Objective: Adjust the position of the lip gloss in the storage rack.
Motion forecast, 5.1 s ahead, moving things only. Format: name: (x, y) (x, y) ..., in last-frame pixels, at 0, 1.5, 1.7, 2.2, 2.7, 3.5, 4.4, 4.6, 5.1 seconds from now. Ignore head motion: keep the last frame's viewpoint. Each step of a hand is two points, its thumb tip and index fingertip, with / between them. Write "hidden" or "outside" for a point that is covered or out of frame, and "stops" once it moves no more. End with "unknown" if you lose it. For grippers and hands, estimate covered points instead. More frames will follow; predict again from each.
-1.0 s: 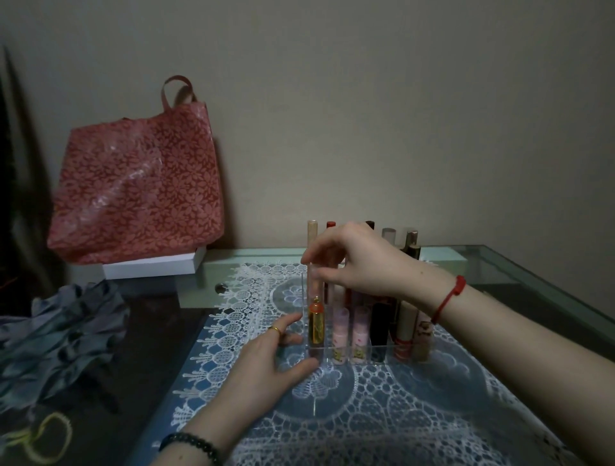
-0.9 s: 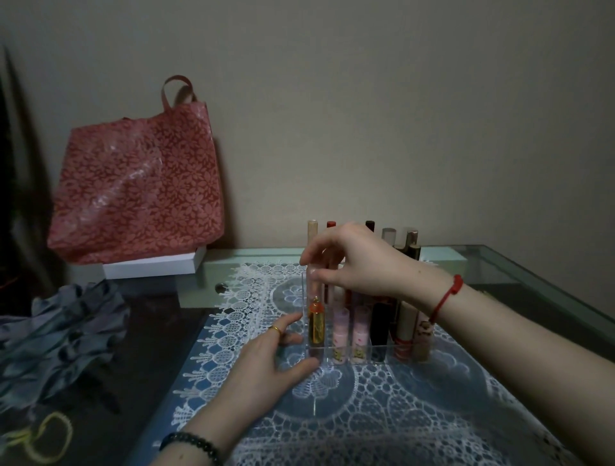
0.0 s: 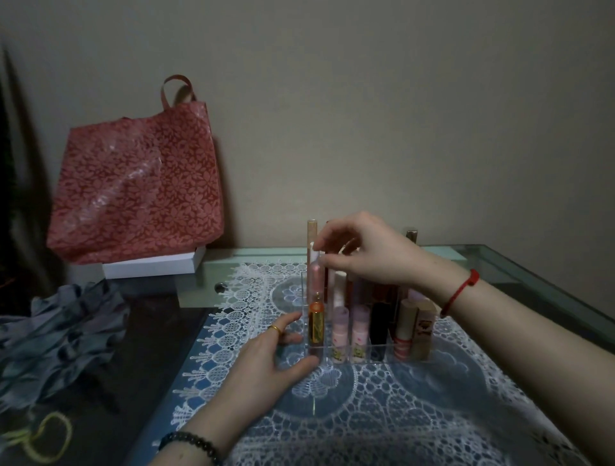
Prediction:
left hand: (325, 360)/(308, 309) (325, 278)/(320, 267) (323, 278)/(306, 254) (333, 329)/(293, 268) (344, 341)/(312, 279) (344, 348)/(315, 280) (340, 347)/(310, 283) stops
right hand: (317, 257)/(312, 251) (430, 261)/(429, 254) (406, 240)/(401, 229) (371, 244)/(367, 239) (382, 233)/(376, 228) (425, 320)/(420, 303) (398, 310)/(392, 297) (384, 308)/(378, 294) (376, 315)/(369, 302)

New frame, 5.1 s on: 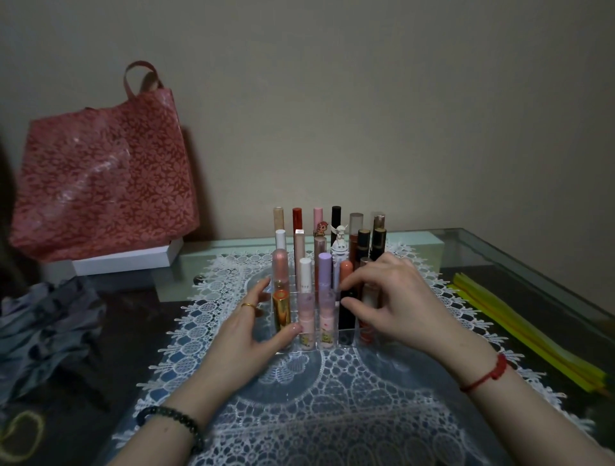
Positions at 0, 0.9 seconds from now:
left hand: (303, 332)/(275, 271) (293, 324)/(282, 317)
right hand: (338, 299)/(333, 287) (391, 302)/(388, 286)

